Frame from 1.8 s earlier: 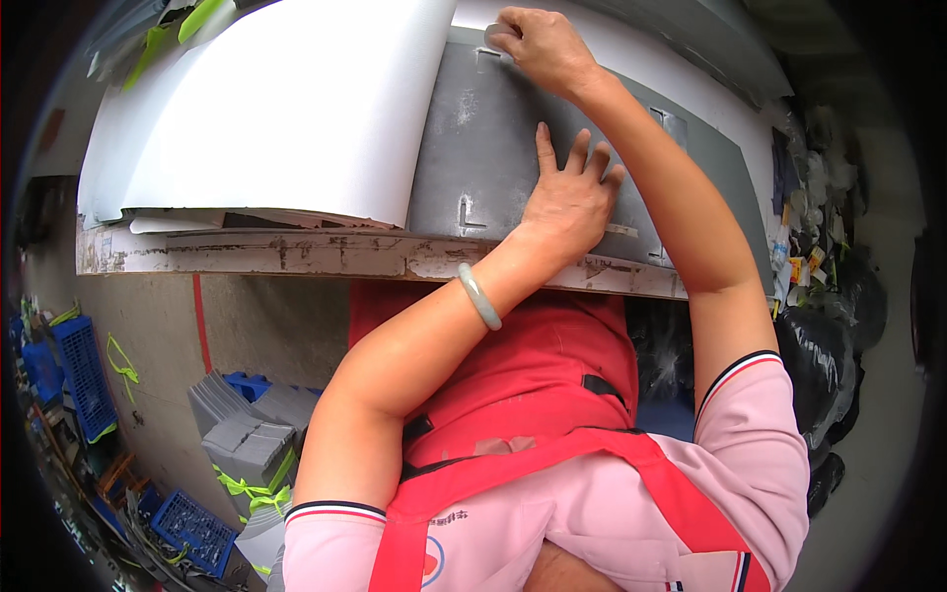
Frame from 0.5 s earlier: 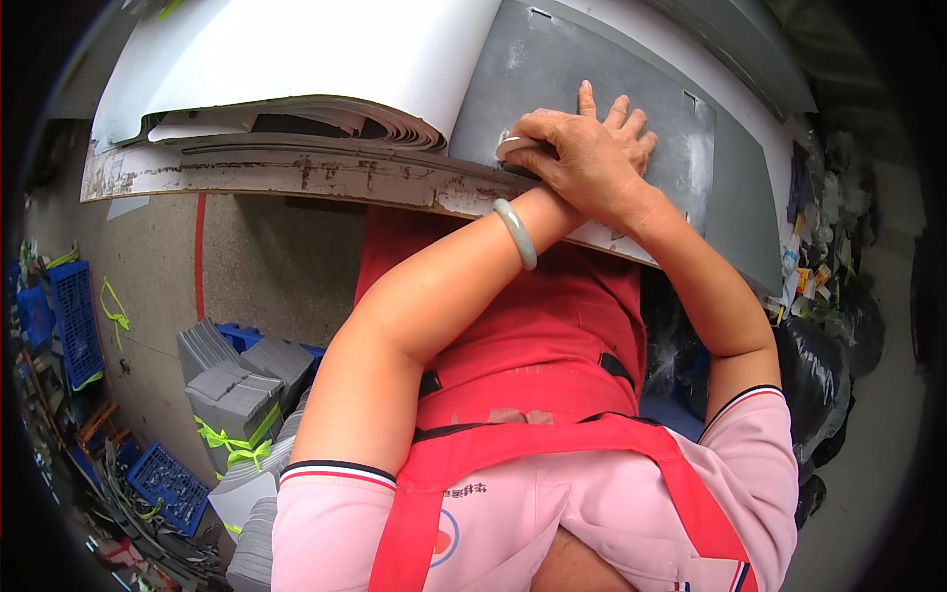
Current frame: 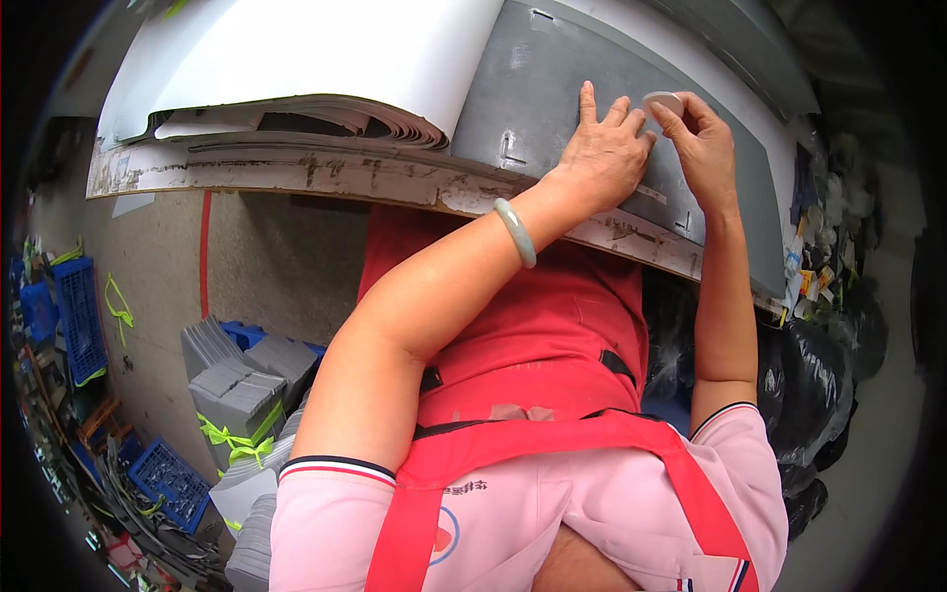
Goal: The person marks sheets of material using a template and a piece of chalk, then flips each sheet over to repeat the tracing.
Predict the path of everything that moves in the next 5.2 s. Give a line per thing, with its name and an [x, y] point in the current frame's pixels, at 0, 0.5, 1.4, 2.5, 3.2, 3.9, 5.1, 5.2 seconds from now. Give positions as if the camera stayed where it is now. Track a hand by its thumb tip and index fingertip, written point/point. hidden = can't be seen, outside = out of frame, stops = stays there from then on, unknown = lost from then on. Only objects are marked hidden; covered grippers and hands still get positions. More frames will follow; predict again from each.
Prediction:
gray slotted template: [589, 112] [589, 112] [661, 79] [643, 101] [684, 104] [682, 108] [623, 114] [615, 110]
round white chalk: [661, 104] [717, 136] [739, 134] [733, 136] [764, 154] [778, 192] [732, 161] [724, 151]
gray sheet with white backing: [755, 192] [755, 192] [755, 192] [755, 192] [755, 192] [791, 193] [364, 20] [364, 20]
left hand: [644, 155]/[651, 128] [635, 151]/[639, 135] [569, 190]/[586, 172] [555, 183]/[568, 167] [694, 236]/[706, 232] [729, 175]/[733, 166] [320, 19]/outside [379, 49]/[391, 19]
right hand: [655, 110]/[656, 109] [712, 134]/[708, 136] [738, 134]/[725, 122] [737, 141]/[719, 127] [769, 159]/[743, 136] [782, 191]/[760, 162] [735, 162]/[721, 154] [727, 153]/[714, 148]

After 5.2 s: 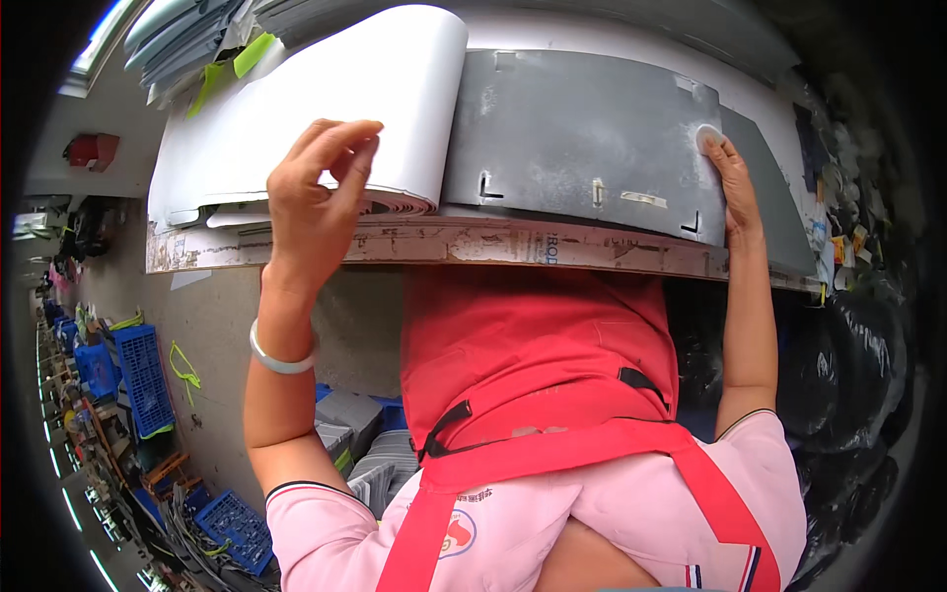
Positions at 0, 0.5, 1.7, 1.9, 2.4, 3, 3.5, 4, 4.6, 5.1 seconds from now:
gray slotted template: [589, 135] [578, 138] [582, 144] [577, 146] stops
round white chalk: [709, 139] [682, 126] [683, 138] [683, 137] [710, 161] [679, 221] [691, 223] [679, 103] [676, 96] [663, 71]
small dark eraser pad: hidden [499, 210] [505, 212] [527, 206] hidden hidden hidden hidden hidden hidden
left hand: [361, 145]/[363, 119] [499, 220]/[504, 194] [495, 219]/[501, 201] [531, 214]/[533, 197] [610, 174]/[610, 166] [607, 171]/[619, 147] [606, 168]/[619, 144] [610, 180]/[618, 156] stops
right hand: [711, 141]/[699, 139] [677, 128]/[678, 130] [677, 141]/[679, 138] [679, 143]/[681, 143] [708, 160]/[702, 163] [685, 227]/[684, 220] [688, 221]/[688, 209] [676, 103]/[679, 104] [671, 91]/[675, 88] [652, 67]/[655, 63]

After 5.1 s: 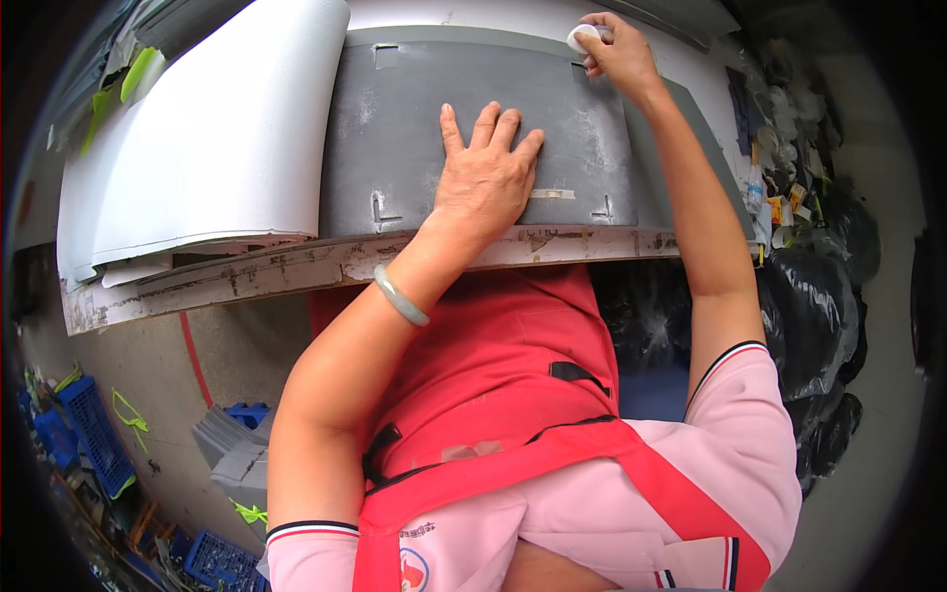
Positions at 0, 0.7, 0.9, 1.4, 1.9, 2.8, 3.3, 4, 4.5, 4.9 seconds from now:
gray slotted template: [481, 133] [481, 133] [481, 133] [481, 133] [481, 133] [481, 133] [488, 121] [508, 82] stops
round white chalk: [584, 38] [379, 36] [401, 33] [405, 97] [390, 202] [625, 112] [615, 107] [628, 86] stops
small dark eraser pad: hidden hidden hidden hidden hidden hidden hidden [448, 201] [433, 194] [409, 195]
left hand: [527, 160]/[536, 134] [531, 163]/[534, 133] [533, 164]/[537, 133] [535, 157]/[534, 127] [538, 165]/[537, 131] [538, 152]/[538, 131] [545, 184]/[566, 159] [438, 223]/[447, 201] [422, 219]/[435, 197] [394, 217]/[410, 199]
right hand: [572, 34]/[575, 30] [377, 33]/[384, 31] [397, 23]/[395, 19] [392, 93]/[400, 84] [386, 198]/[388, 185] [617, 109]/[625, 112] [613, 108]/[604, 107] [630, 91]/[615, 86] stops

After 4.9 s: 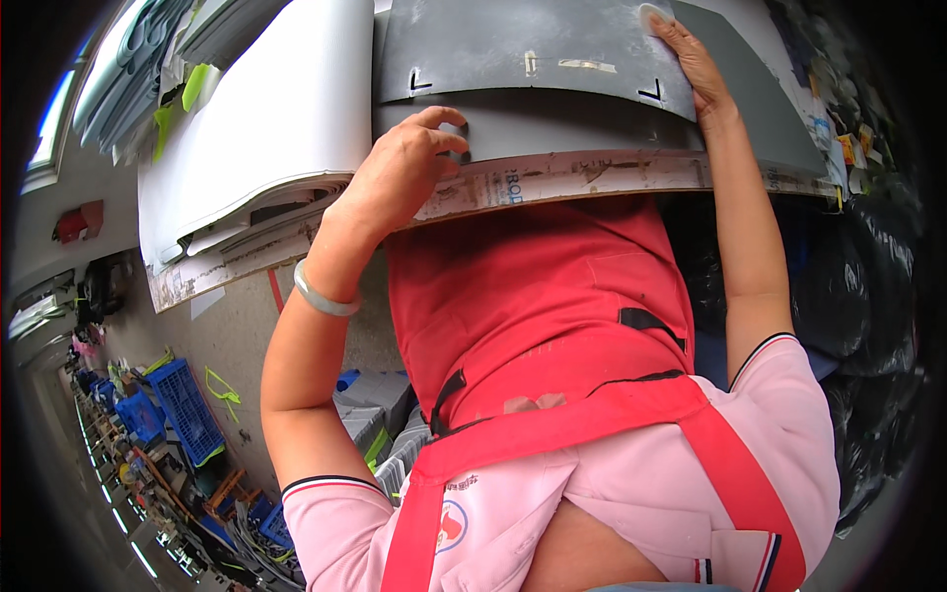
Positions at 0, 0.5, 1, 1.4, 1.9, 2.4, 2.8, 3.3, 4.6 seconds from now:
gray slotted template: [536, 36] [532, 36] [530, 38] [531, 42] [531, 42] [534, 41] [532, 39] [529, 39] [612, 2]
round white chalk: [651, 19] [650, 19] [649, 18] [655, 22] hidden hidden hidden hidden [775, 75]
small dark eraser pad: [459, 141] [465, 151] [512, 148] [522, 145] [528, 148] hidden hidden hidden hidden
gray sheet with white backing: [570, 123] [570, 123] [570, 123] [570, 123] [570, 123] [570, 123] [570, 123] [570, 123] [809, 114]
left hand: [447, 161]/[460, 144] [460, 157]/[462, 145] [514, 154]/[512, 133] [519, 149]/[520, 138] [524, 145]/[527, 137] [534, 149]/[532, 142] [543, 146]/[535, 139] [542, 149]/[533, 136] [722, 93]/[732, 68]
right hand: [654, 23]/[642, 19] [651, 20]/[637, 13] [647, 20]/[634, 14] [650, 20]/[638, 13] [648, 21]/[636, 14] [658, 24]/[641, 15] [658, 25]/[642, 16] [645, 20]/[634, 15] [767, 64]/[742, 45]

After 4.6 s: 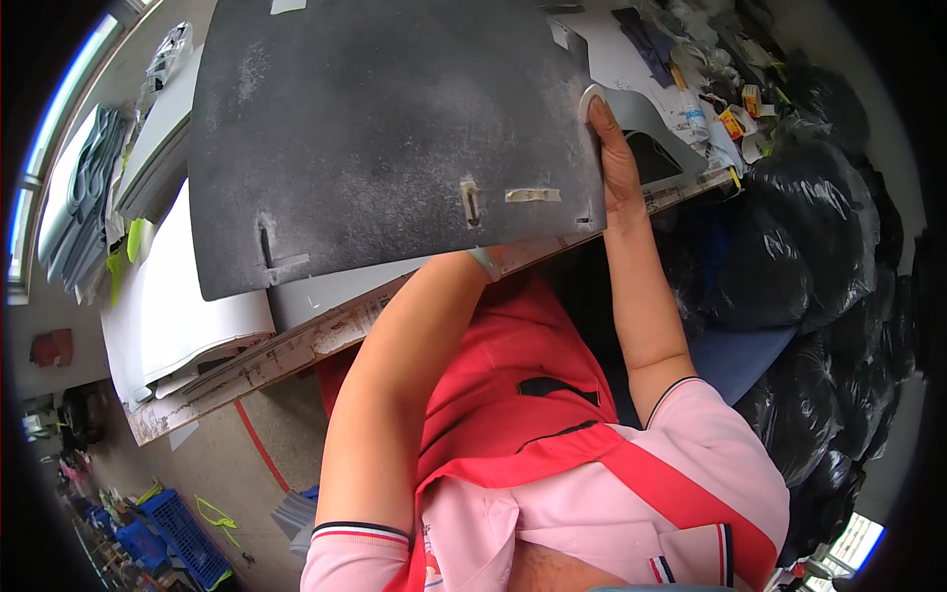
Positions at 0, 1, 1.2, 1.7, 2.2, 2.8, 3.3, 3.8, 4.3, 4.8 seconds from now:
gray slotted template: [397, 130] [473, 133] [463, 144] [394, 176] [379, 199] [378, 206] stops
round white chalk: [592, 102] [584, 110] [565, 110] [476, 111] [477, 122] [475, 132] [472, 133] [468, 134] [468, 132] [488, 126]
gray sheet with white backing: [639, 121] [208, 287] [206, 293] stops
left hand: [547, 150]/[551, 118] [146, 369]/[148, 375] [141, 379]/[138, 390] [304, 317]/[298, 298] [340, 311]/[329, 299] [337, 310]/[318, 309] [337, 310]/[317, 312] [334, 313]/[313, 316] [335, 312]/[314, 314] [420, 217]/[407, 219]
right hand: [577, 97]/[552, 88] [585, 109]/[560, 106] [568, 108]/[550, 104] [471, 113]/[478, 118] [470, 129]/[481, 128] [468, 140]/[477, 136] [464, 140]/[474, 134] [459, 142]/[469, 130] [458, 141]/[468, 128] [479, 131]/[489, 127]

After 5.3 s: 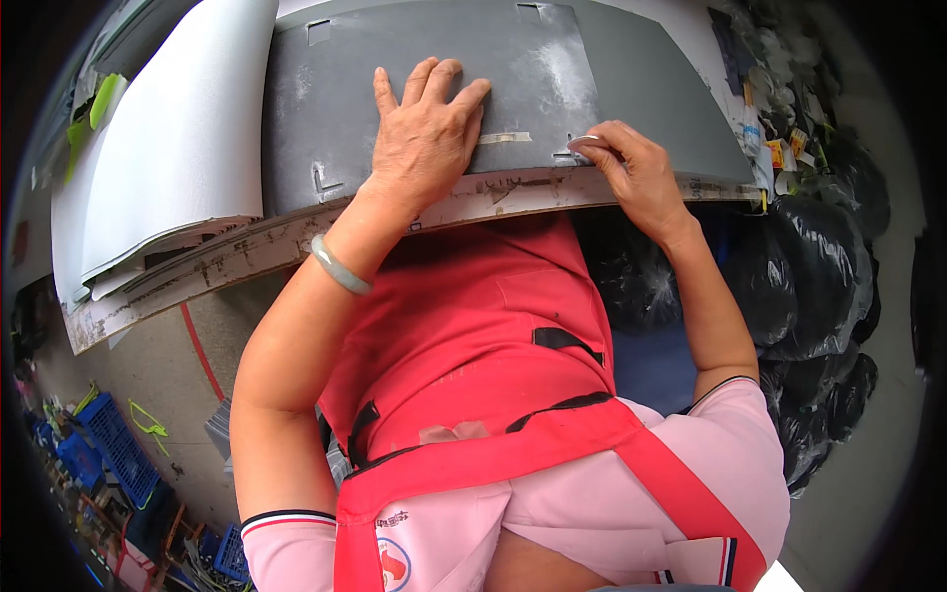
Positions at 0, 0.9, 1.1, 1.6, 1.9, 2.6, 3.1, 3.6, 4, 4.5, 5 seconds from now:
round white chalk: [586, 145] [590, 106] [569, 25] [543, 1] [551, 4] [333, 11] [332, 6] [339, 72] [345, 169] [339, 169] [533, 27]
left hand: [475, 109]/[482, 82] [473, 109]/[479, 80] [475, 115]/[484, 83] [478, 115]/[483, 85] [475, 114]/[483, 82] [489, 115]/[488, 81] [491, 116]/[491, 82] [493, 103]/[483, 82] [499, 114]/[492, 75] [502, 114]/[495, 70] [489, 104]/[483, 75]
right hand: [586, 149]/[584, 141] [582, 104]/[582, 96] [561, 26]/[563, 32] outside outside [329, 10]/[336, 4] [322, 1]/outside [327, 59]/[339, 60] [332, 159]/[345, 156] [336, 175]/[346, 159] [519, 34]/[526, 31]

